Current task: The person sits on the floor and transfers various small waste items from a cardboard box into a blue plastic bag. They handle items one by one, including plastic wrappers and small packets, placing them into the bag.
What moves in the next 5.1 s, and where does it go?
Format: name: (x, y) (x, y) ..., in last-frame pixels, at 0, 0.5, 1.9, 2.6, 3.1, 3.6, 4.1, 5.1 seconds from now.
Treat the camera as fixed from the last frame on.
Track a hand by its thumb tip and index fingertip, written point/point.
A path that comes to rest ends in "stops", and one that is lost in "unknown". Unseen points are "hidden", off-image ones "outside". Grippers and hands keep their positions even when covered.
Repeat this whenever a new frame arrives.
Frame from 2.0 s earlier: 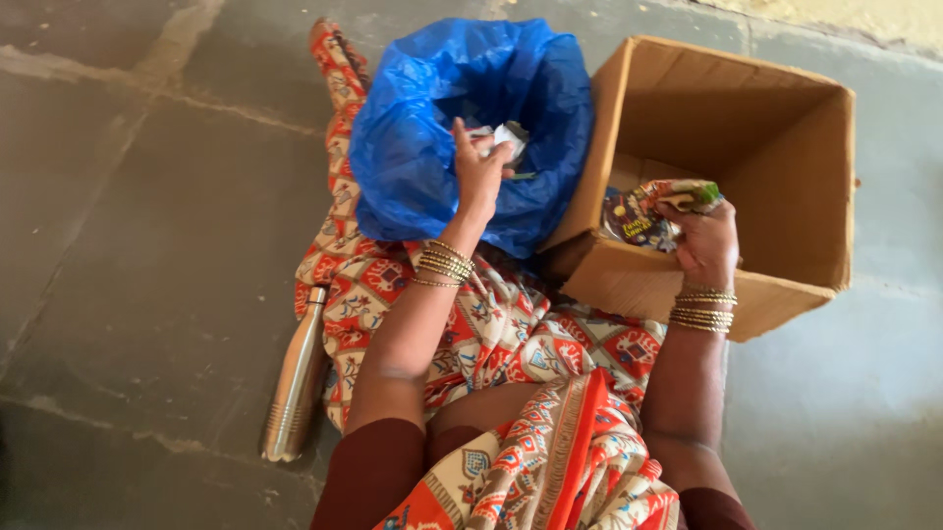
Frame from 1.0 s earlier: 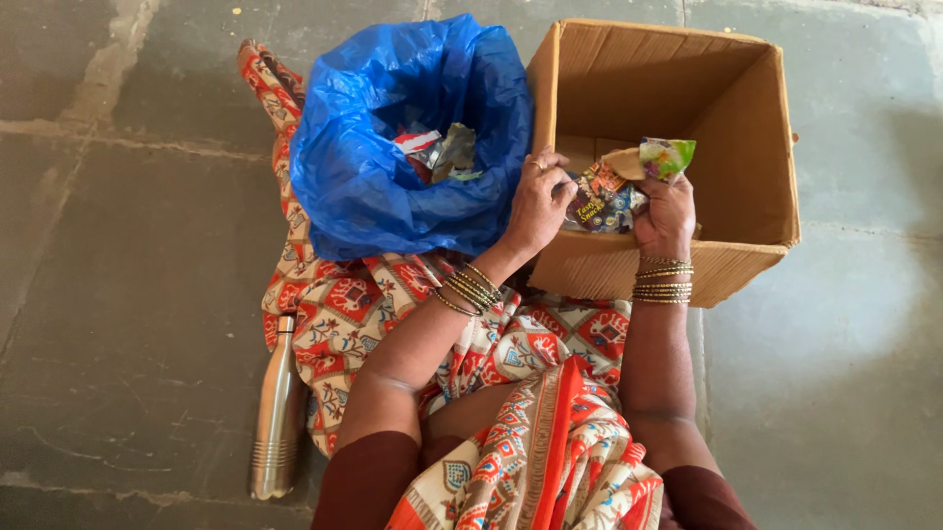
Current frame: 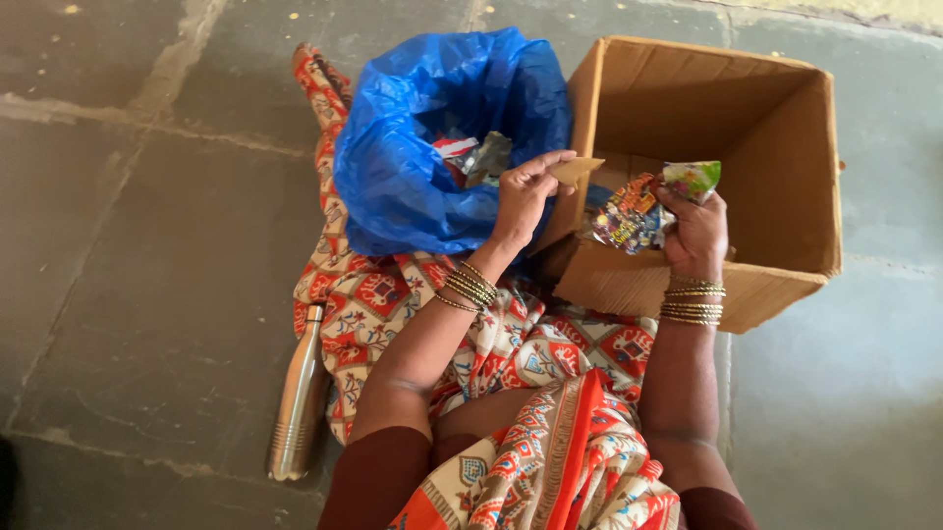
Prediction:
brown cardboard scrap: (575, 169) (483, 130) hidden hidden hidden hidden hidden hidden
green floral packet: (691, 180) (694, 181) (507, 141) (500, 186) stops
dark colourful snack wrapper: (631, 216) (632, 218) (637, 224) (647, 213) (631, 206) (617, 190) (632, 190) (607, 195)
left hand: (558, 171)/(573, 155) (517, 164)/(508, 136) (470, 153)/(474, 150) (621, 212)/(597, 197) (594, 206)/(592, 180) (566, 201)/(573, 178) (575, 209)/(586, 200) (582, 197)/(573, 174)
right hand: (662, 189)/(674, 175) (663, 191)/(674, 175) (646, 193)/(652, 185) (661, 186)/(666, 172) (680, 179)/(674, 179) (649, 206)/(646, 181) (700, 175)/(655, 169) (628, 213)/(637, 188)

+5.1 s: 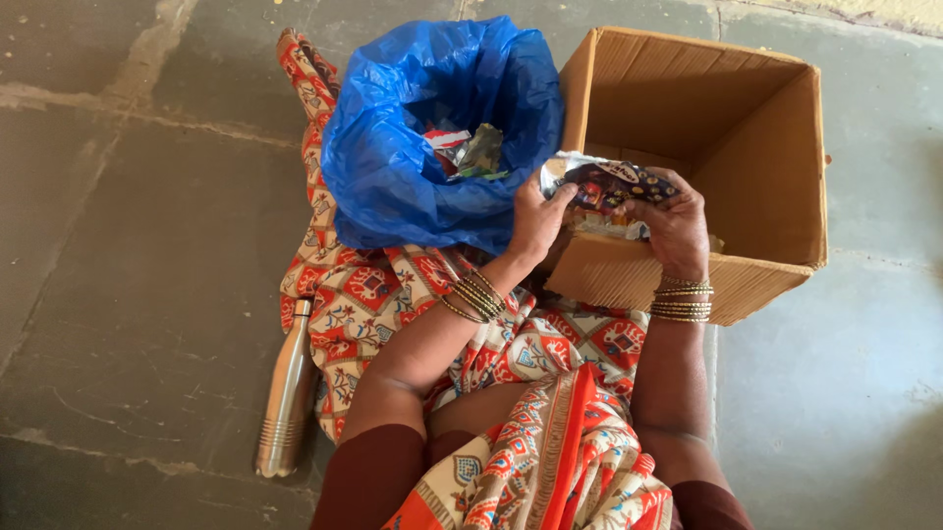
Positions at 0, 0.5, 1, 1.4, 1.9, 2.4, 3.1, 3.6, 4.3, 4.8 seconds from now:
dark colourful snack wrapper: (604, 183) (544, 140) (457, 135) (471, 154) stops
bunch of white and orange wrapper scraps: hidden hidden hidden hidden (617, 232) (617, 232) (617, 232) (609, 237) (603, 247) (604, 250)
left hand: (578, 184)/(570, 161) (522, 159)/(522, 144) (473, 132)/(437, 126) (573, 188)/(559, 152) (604, 260)/(605, 247) (597, 285)/(603, 272) stops
right hand: (625, 201)/(634, 175) (638, 190)/(644, 165) (636, 194)/(640, 173) (636, 193)/(641, 172) (656, 192)/(654, 179) (659, 162)/(660, 155) (630, 241)/(641, 199) (597, 247)/(608, 231) (560, 251)/(561, 249) (557, 253)/(550, 244)

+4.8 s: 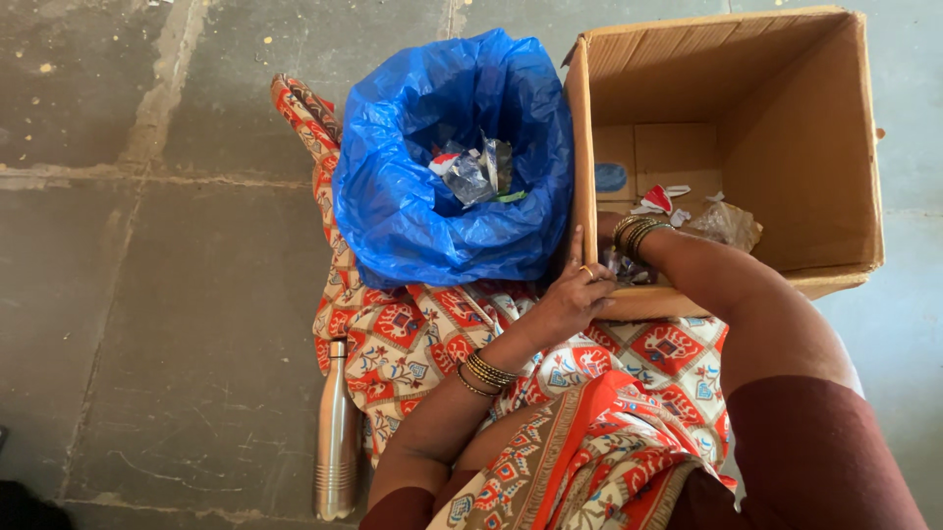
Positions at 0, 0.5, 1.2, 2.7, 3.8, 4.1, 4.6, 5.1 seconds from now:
bunch of white and orange wrapper scraps: (619, 261) (637, 220) (708, 242) (772, 195) (746, 202) (743, 213) (700, 232) (646, 249)
maroon scrap: hidden (634, 251) (653, 252) (640, 232) (465, 212) (471, 220) stops
left hand: (611, 302)/(615, 290) (614, 289)/(618, 273) (630, 259)/(614, 243) (634, 189)/(641, 168) (423, 170)/(404, 158) (463, 177)/(440, 160) (574, 218)/(578, 207) (603, 235)/(597, 222)
right hand: (577, 253)/(568, 244) (644, 206)/(624, 180) (693, 207)/(697, 184) (750, 170)/(765, 143) (737, 172)/(752, 146) (732, 176)/(744, 151) (709, 181)/(714, 157) (671, 189)/(681, 168)

